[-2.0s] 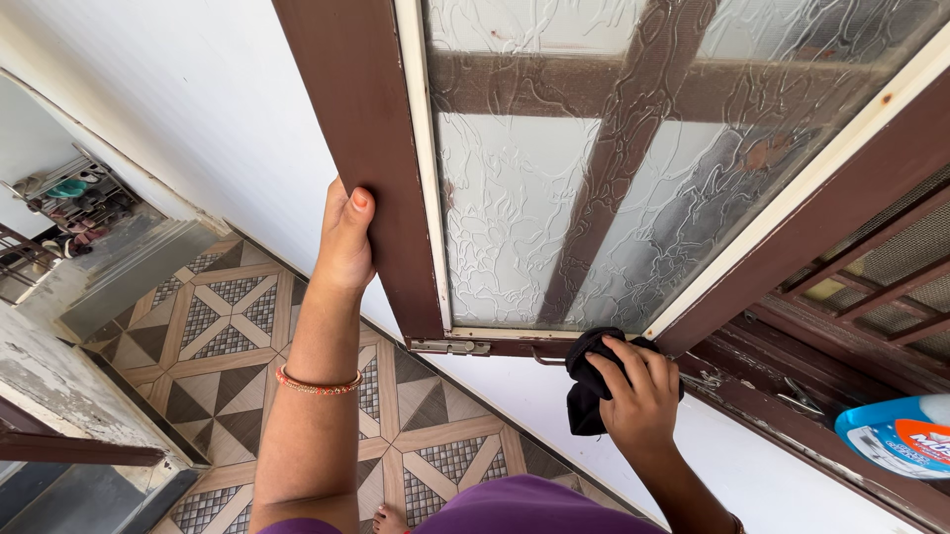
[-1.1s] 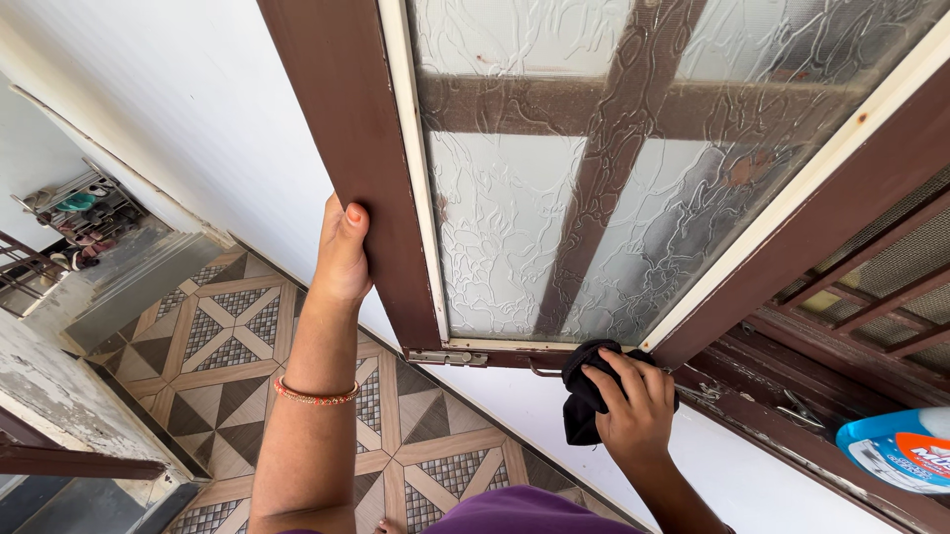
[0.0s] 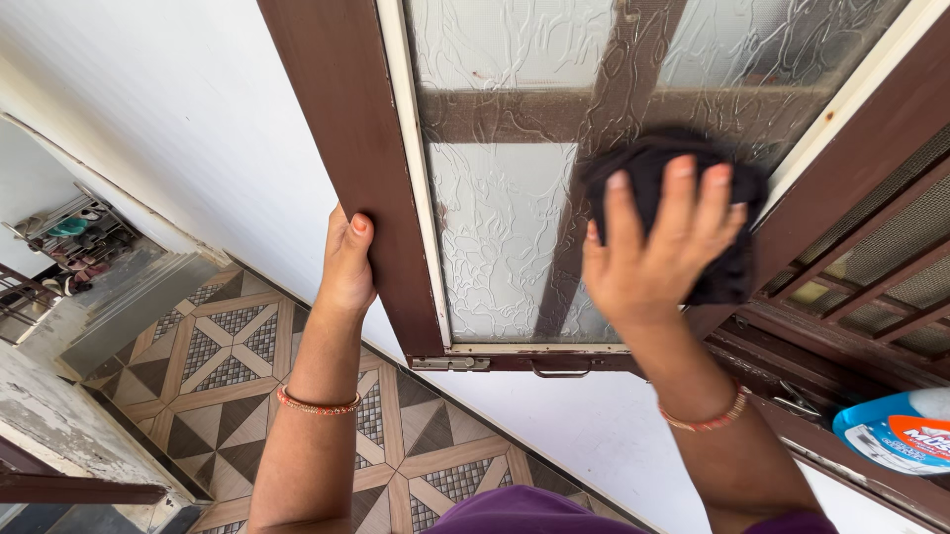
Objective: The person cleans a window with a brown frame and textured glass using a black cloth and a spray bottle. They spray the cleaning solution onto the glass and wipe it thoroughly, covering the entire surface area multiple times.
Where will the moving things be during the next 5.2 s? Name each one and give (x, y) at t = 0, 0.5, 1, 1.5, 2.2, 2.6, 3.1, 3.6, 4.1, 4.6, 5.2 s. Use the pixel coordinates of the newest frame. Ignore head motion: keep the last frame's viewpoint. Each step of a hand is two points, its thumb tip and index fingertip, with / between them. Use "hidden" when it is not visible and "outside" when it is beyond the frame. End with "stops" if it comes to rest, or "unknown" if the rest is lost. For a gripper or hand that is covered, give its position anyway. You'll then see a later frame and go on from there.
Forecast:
black cloth: (675, 200) (669, 146) (521, 314) (488, 295) (635, 395) (493, 387) (482, 385) (449, 381) (706, 290) (611, 166) (587, 127)
brown-framed glass window shutter: (597, 166) (602, 171) (597, 168) (595, 169) (608, 175) (604, 177) (597, 175) (598, 179) (600, 181) (601, 180) (615, 183)
right hand: (609, 221)/(623, 178) (615, 162)/(615, 108) (476, 342)/(455, 318) (440, 312)/(422, 290) (634, 385)/(614, 355) (468, 384)/(450, 361) (460, 415)/(446, 390) (421, 401)/(407, 373) (681, 324)/(722, 301) (587, 188)/(559, 153) (562, 167)/(541, 111)

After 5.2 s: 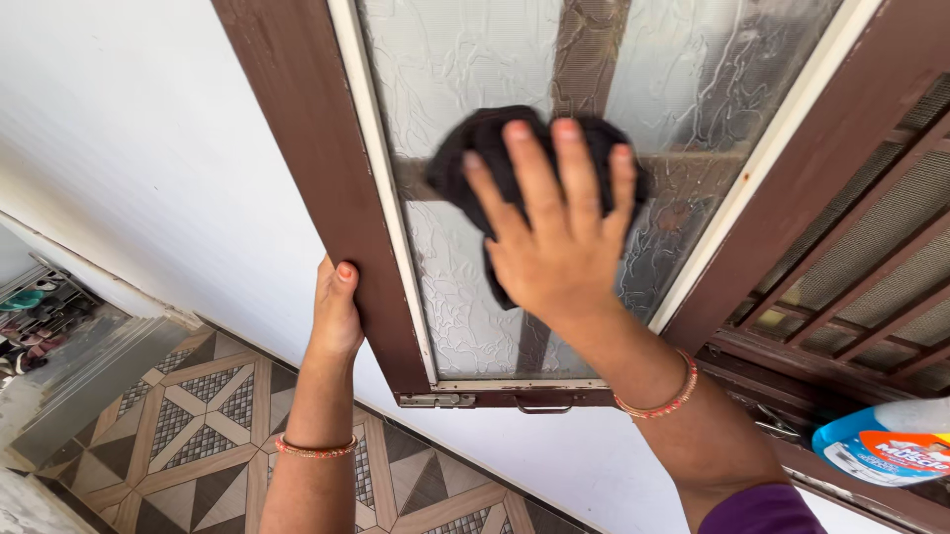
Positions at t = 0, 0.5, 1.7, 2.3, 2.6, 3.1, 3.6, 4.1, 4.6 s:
black cloth: (531, 181) (460, 176) (487, 244) (608, 220) (722, 262) (791, 188) (671, 361) (681, 347) (709, 331)
brown-framed glass window shutter: (567, 223) (558, 218) (552, 229) (552, 219) (526, 214) (528, 217) (535, 218) (541, 218) (553, 230)
left hand: (342, 269)/(377, 234) (337, 267)/(370, 236) (306, 267)/(365, 236) (317, 276)/(361, 235) (294, 273)/(331, 235) (303, 277)/(343, 241) (308, 261)/(349, 228) (311, 257)/(358, 230) (315, 285)/(362, 248)
right hand: (514, 215)/(490, 171) (423, 210)/(404, 161) (462, 258)/(451, 221) (574, 233)/(562, 217) (671, 285)/(694, 240) (747, 225)/(790, 173) (639, 363)/(664, 342) (642, 347)/(685, 327) (697, 334)/(739, 306)

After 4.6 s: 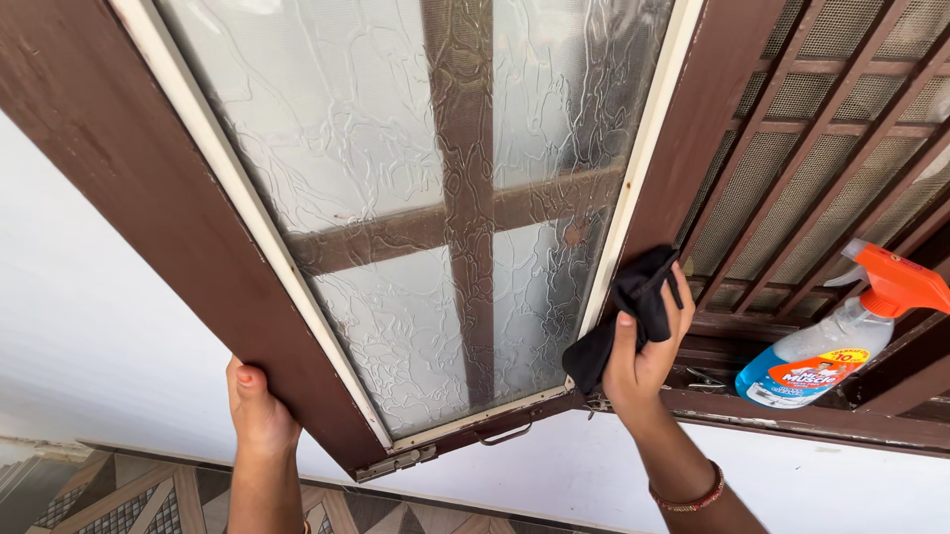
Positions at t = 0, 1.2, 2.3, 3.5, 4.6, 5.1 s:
black cloth: (629, 311) (521, 269) (390, 343) (400, 340) (535, 444) (462, 491)
brown-framed glass window shutter: (472, 255) (465, 263) (462, 260) (467, 264) (453, 254) (448, 259)
left hand: (239, 377)/(282, 321) (224, 379)/(272, 312) (218, 363)/(274, 307) (228, 355)/(281, 300) (207, 359)/(260, 295) (208, 362)/(265, 300)
right hand: (621, 317)/(646, 283) (502, 290)/(496, 252) (352, 375)/(327, 346) (362, 366)/(332, 340) (515, 448)/(508, 405) (446, 477)/(422, 465)

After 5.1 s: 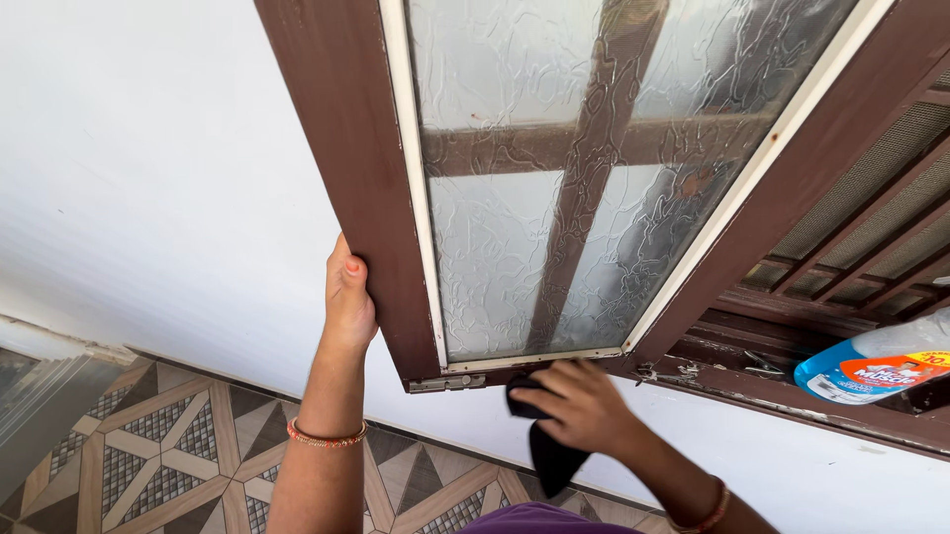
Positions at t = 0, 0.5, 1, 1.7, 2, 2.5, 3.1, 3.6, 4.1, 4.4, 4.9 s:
black cloth: (549, 423) (704, 271) (817, 180) (809, 235) (716, 309) (686, 383) (855, 347) (729, 309) (710, 368) outside (757, 325)
brown-framed glass window shutter: (579, 190) (584, 189) (587, 192) (581, 195) (574, 194) (568, 192) (549, 184) (539, 187) (683, 197) (642, 193) (656, 193)
left hand: (348, 262)/(385, 215) (350, 270)/(385, 222) (356, 269)/(385, 220) (352, 265)/(384, 218) (349, 259)/(381, 219) (353, 263)/(383, 221) (357, 262)/(375, 233) (364, 276)/(379, 258) (878, 232)/(915, 131) (796, 198)/(823, 131) (724, 227)/(793, 193)
right hand: (532, 409)/(512, 394) (672, 265)/(720, 236) (793, 191)/(859, 146) (770, 237)/(862, 185) (680, 310)/(735, 282) (690, 381)/(687, 362) (862, 336)/(882, 321) (692, 311)/(728, 285) (720, 373)/(710, 356) outside (713, 340)/(715, 307)

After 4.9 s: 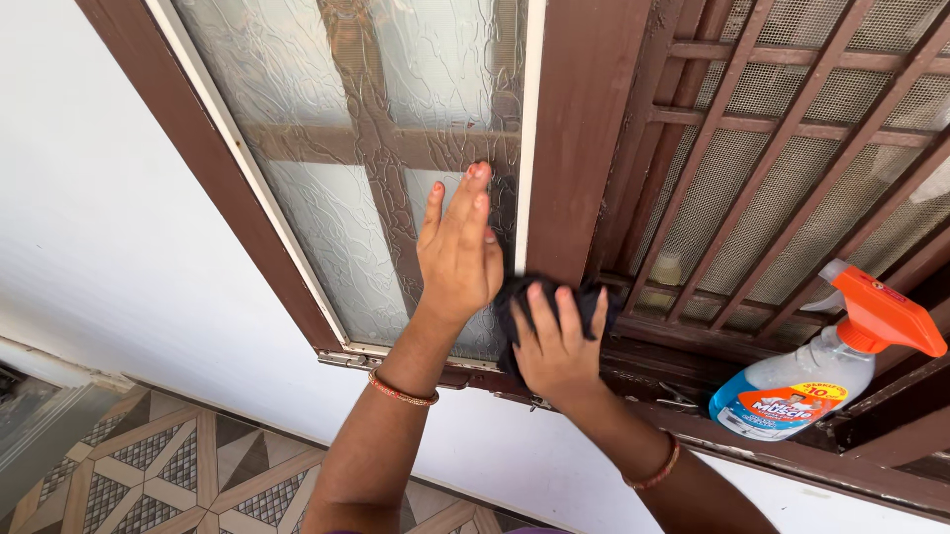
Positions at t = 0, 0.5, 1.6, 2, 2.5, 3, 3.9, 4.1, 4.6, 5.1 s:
black cloth: (552, 319) (605, 222) (550, 379) (701, 297) (566, 365) (558, 266) (554, 266) (555, 346) (599, 281) (558, 391)
left hand: (479, 225)/(478, 190) (472, 220)/(482, 201) (500, 240)/(514, 222) (495, 234)/(504, 221) (493, 239)/(506, 225) (491, 235)/(504, 226) (485, 239)/(500, 226) (484, 241)/(501, 230) (486, 245)/(500, 230) (483, 249)/(498, 238)
right hand: (520, 332)/(514, 301) (557, 258)/(550, 213) (540, 381)/(559, 355) (680, 335)/(725, 275) (551, 367)/(579, 336) (513, 289)/(565, 244) (520, 275)/(569, 239) (547, 342)/(563, 323) (545, 310)/(599, 275) (561, 405)/(566, 376)

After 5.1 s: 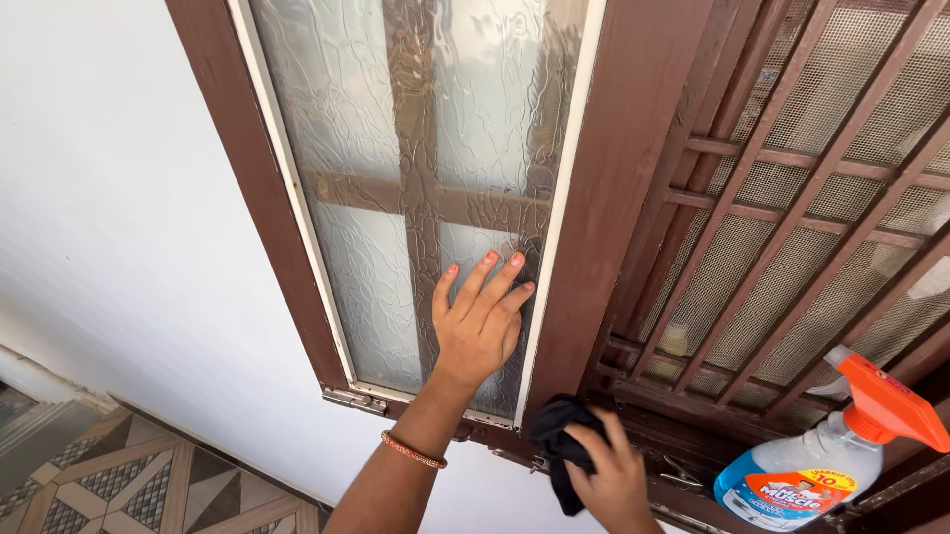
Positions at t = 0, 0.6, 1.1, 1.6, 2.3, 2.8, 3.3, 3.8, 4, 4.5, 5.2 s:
black cloth: (566, 442) (480, 419) (279, 221) (333, 364) (348, 370) (429, 392) (352, 389) (459, 429) (362, 417) (445, 433) (411, 453)
brown-framed glass window shutter: (423, 237) (442, 243) (435, 246) (443, 241) stops
left hand: (509, 294)/(524, 286) (471, 431)/(470, 377) (303, 235)/(244, 194) (322, 354)/(309, 334) (350, 380)/(339, 353) (450, 416)/(450, 392) (372, 404)/(369, 379) (467, 456)/(484, 445) (370, 432)/(381, 411) (427, 416)/(426, 404) (398, 428)/(398, 420)
right hand: (567, 456)/(575, 427) (476, 435)/(480, 377) (520, 328)/(550, 294) (524, 326)/(544, 292) (524, 328)/(542, 294) (525, 329)/(544, 294) (524, 333)/(541, 299) (522, 332)/(539, 297) (521, 332)/(538, 297) (523, 331)/(541, 298) (529, 336)/(546, 302)

